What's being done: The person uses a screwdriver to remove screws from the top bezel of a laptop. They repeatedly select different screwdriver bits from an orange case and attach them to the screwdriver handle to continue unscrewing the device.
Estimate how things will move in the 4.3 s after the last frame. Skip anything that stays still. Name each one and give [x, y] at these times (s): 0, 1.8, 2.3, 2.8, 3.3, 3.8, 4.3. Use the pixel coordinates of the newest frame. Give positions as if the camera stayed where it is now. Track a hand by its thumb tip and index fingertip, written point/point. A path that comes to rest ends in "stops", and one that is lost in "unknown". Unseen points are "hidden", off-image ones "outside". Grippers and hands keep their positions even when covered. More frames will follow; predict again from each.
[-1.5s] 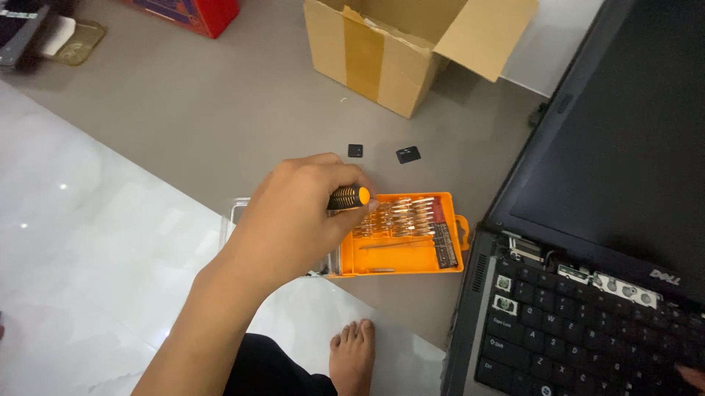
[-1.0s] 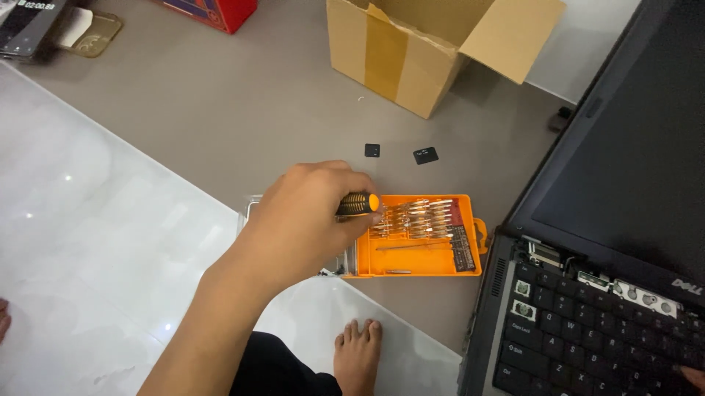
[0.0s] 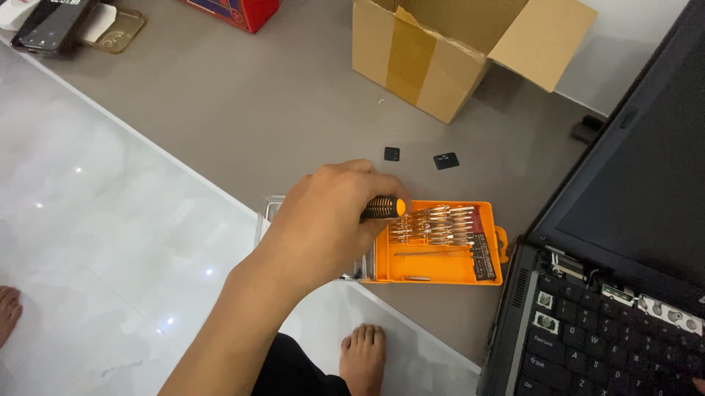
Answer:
orange and black screwdriver handle: [382, 208] [447, 226] [445, 228] [519, 109] [405, 111] [415, 202] [410, 209]
left hand: [375, 213]/[411, 207] [429, 232]/[479, 220] [427, 232]/[478, 220] [563, 97]/[556, 87] [448, 89]/[428, 101] [444, 177]/[428, 193] [424, 195]/[412, 210]

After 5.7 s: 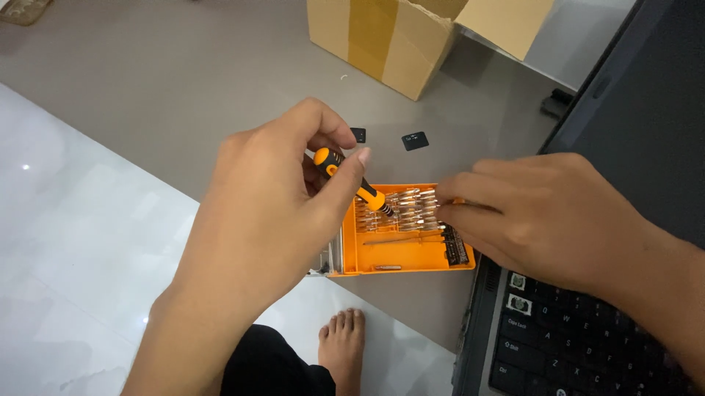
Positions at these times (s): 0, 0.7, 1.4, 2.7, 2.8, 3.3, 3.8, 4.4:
orange and black screwdriver handle: [349, 179] [334, 163] [314, 168] [341, 174] [346, 175] [353, 169] [356, 166] [361, 163]
left hand: [359, 156]/[353, 164] [347, 141]/[331, 141] [338, 151]/[312, 140] [376, 177]/[344, 141] [380, 179]/[348, 138] [386, 175]/[353, 139] [389, 170]/[356, 135] [392, 170]/[364, 130]
right hand: [458, 210]/[464, 215] [454, 219]/[447, 207] [432, 229]/[424, 212] [449, 231]/[441, 215] [447, 231]/[440, 214] [446, 205]/[440, 197] [443, 202]/[438, 194] [441, 211]/[438, 202]

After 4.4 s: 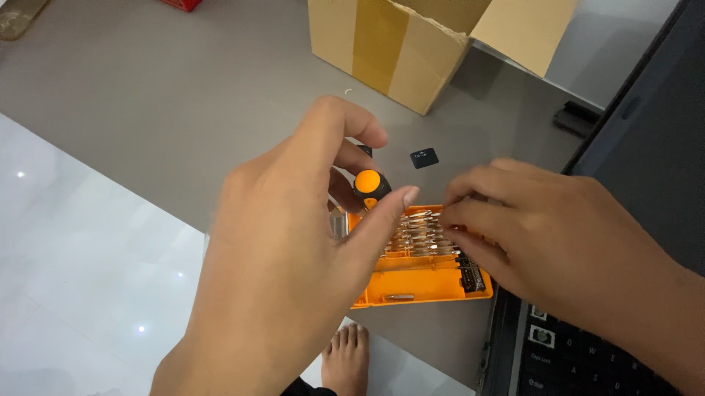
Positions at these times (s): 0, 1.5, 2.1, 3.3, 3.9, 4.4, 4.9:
orange and black screwdriver handle: [372, 191] [339, 177] [336, 170] [418, 207] outside outside outside
metal screwdriver bit: hidden hidden hidden [644, 347] outside outside outside
left hand: [407, 198]/[376, 156] [355, 181]/[352, 131] [358, 177]/[347, 125] [421, 182]/[419, 185] outside outside outside
right hand: [454, 234]/[450, 224] [424, 221]/[418, 213] [390, 218]/[394, 224] [704, 357]/[667, 345] outside outside outside

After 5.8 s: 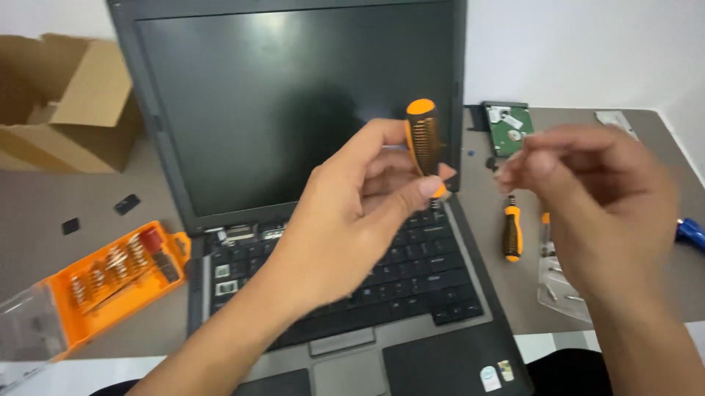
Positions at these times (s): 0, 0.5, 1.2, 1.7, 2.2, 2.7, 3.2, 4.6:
orange and black screwdriver handle: [426, 146] [429, 134] [430, 137] [422, 159] [417, 166] [417, 165] [418, 165] [191, 201]
metal screwdriver bit: [429, 228] [464, 221] [458, 226] hidden hidden hidden hidden hidden
left hand: [435, 184]/[437, 155] [442, 164]/[433, 148] [444, 171]/[440, 144] [416, 186]/[414, 169] [407, 188]/[406, 175] [410, 190]/[407, 170] [408, 190]/[405, 176] [201, 225]/[180, 215]
right hand: [518, 164]/[517, 154] [474, 242]/[481, 212] [479, 240]/[484, 222] [434, 154]/[430, 125] [416, 158]/[412, 149] [419, 154]/[411, 147] [417, 156]/[413, 147] [193, 200]/[169, 185]

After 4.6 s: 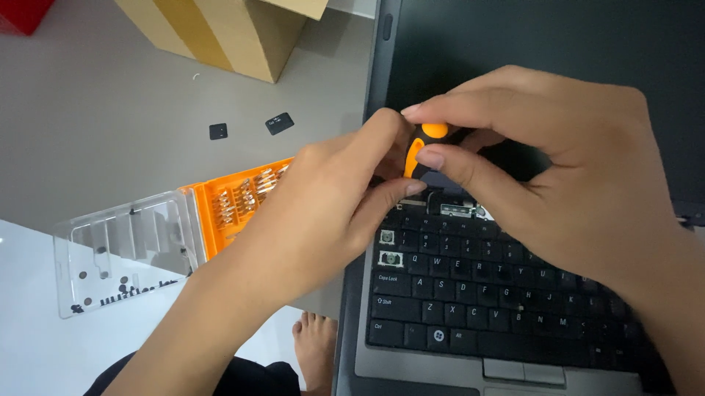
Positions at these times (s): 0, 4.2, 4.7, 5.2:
orange and black screwdriver handle: [424, 148] [412, 166] [418, 161] [412, 155]
left hand: [414, 182]/[398, 163] [397, 193]/[373, 192] [396, 192]/[377, 192] [398, 196]/[379, 192]

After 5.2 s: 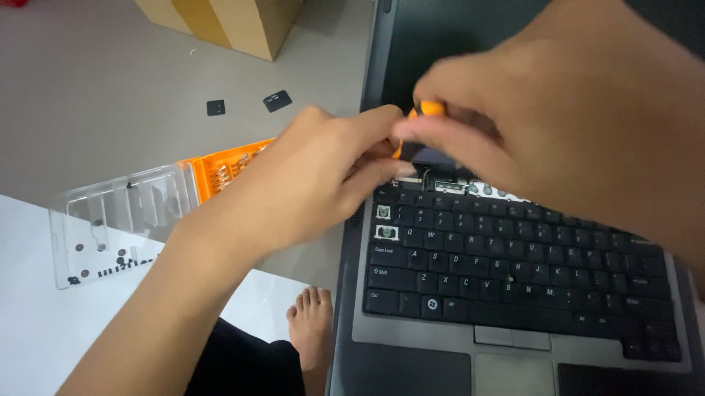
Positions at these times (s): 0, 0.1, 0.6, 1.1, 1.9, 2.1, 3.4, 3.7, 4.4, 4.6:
orange and black screwdriver handle: [416, 124] [409, 110] [181, 19] outside outside outside [270, 221] hidden hidden hidden
left hand: [403, 165]/[384, 161] [400, 154]/[395, 147] [253, 72]/[270, 48] outside outside outside [263, 231]/[270, 197] unknown

